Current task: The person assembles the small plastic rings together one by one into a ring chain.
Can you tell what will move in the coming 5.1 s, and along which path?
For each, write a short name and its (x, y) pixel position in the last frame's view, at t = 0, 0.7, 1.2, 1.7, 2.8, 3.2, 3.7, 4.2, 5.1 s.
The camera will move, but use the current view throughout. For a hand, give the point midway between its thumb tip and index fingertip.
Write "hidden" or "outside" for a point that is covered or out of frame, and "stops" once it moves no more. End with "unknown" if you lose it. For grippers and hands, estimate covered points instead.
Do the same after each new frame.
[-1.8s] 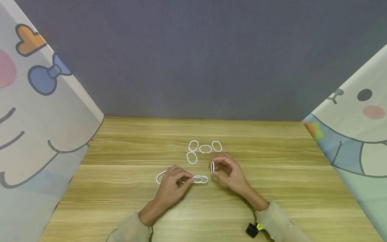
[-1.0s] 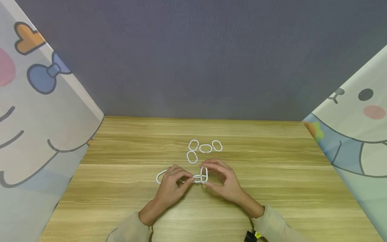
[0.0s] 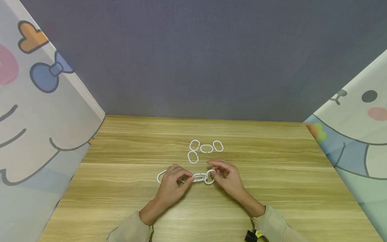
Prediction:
white plastic ring: (210, 177) (211, 171) (213, 171) (206, 173) (201, 176) stops
white plastic ring: (218, 146) (218, 146) (218, 146) (218, 146) (218, 146) (218, 146) (219, 147) (222, 159) (221, 160)
right hand: (209, 172) (214, 169) (216, 169) (211, 174) (211, 171) (221, 160) (220, 161) stops

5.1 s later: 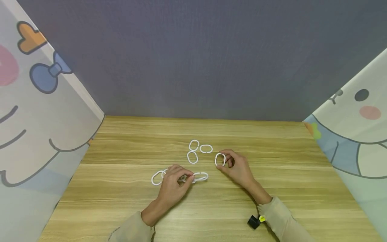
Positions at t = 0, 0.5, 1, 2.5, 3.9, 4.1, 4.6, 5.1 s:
white plastic ring: (201, 175) (201, 176) (200, 176) (209, 177) (199, 181) (197, 183) (197, 186) (196, 187)
white plastic ring: (220, 160) (217, 163) (211, 169) (215, 170) (207, 171) (206, 173) (203, 177) (202, 178)
right hand: (219, 163) (218, 162) (212, 168) (215, 166) (209, 172) (208, 174) (206, 179) (208, 173)

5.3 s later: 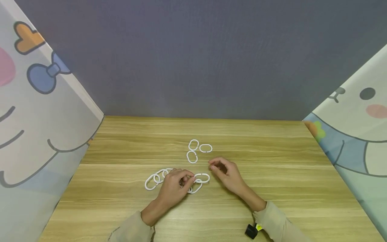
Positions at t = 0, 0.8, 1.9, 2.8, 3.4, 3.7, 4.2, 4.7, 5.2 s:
white plastic ring: (206, 149) (207, 152) (216, 164) (212, 164) (211, 164) (209, 169) (207, 173) (209, 171) (212, 171)
right hand: (210, 168) (211, 164) (213, 166) (212, 165) (211, 166) (208, 171) (206, 176) (208, 173) (212, 167)

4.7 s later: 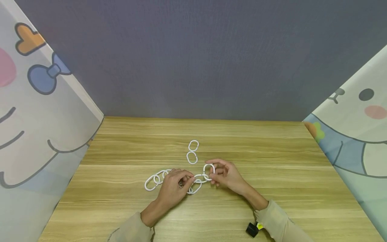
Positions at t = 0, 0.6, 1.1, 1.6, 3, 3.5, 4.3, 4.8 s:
white plastic ring: (201, 178) (201, 177) (200, 175) (194, 179) (189, 179) stops
white plastic ring: (209, 172) (212, 171) (212, 173) (205, 177) (201, 178) stops
white plastic ring: (192, 157) (192, 157) (192, 157) (192, 157) (192, 157) (194, 158) (211, 159) (207, 162)
left hand: (194, 182) (194, 182) (188, 178) (191, 176) (193, 182) stops
right hand: (208, 173) (212, 168) (214, 171) (209, 178) (211, 162) (205, 161) (210, 167) (210, 166)

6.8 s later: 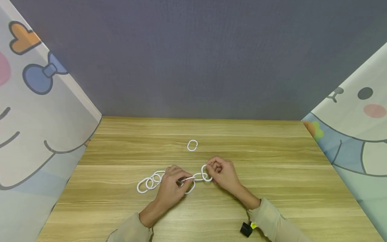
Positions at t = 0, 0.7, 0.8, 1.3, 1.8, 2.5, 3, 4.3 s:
white plastic ring: (200, 177) (194, 172) (193, 172) (192, 177) hidden hidden hidden hidden
white plastic ring: (207, 173) (206, 168) (206, 168) (201, 170) (199, 172) stops
white plastic ring: (192, 145) (192, 145) (192, 145) (192, 145) (192, 145) (192, 145) (192, 145) (208, 158)
left hand: (193, 183) (184, 176) (182, 177) (183, 177) (191, 180) stops
right hand: (206, 170) (208, 164) (207, 165) (206, 171) (203, 175) (208, 165) (204, 152) (206, 166)

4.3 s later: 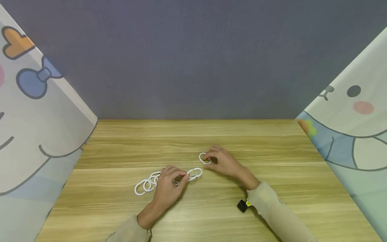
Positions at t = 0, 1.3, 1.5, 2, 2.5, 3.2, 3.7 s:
white plastic ring: (205, 158) (207, 160) (210, 160) (210, 163) (202, 170) (203, 174) (207, 170)
right hand: (203, 166) (209, 165) (211, 159) (213, 164) (205, 171) (205, 174) (208, 168)

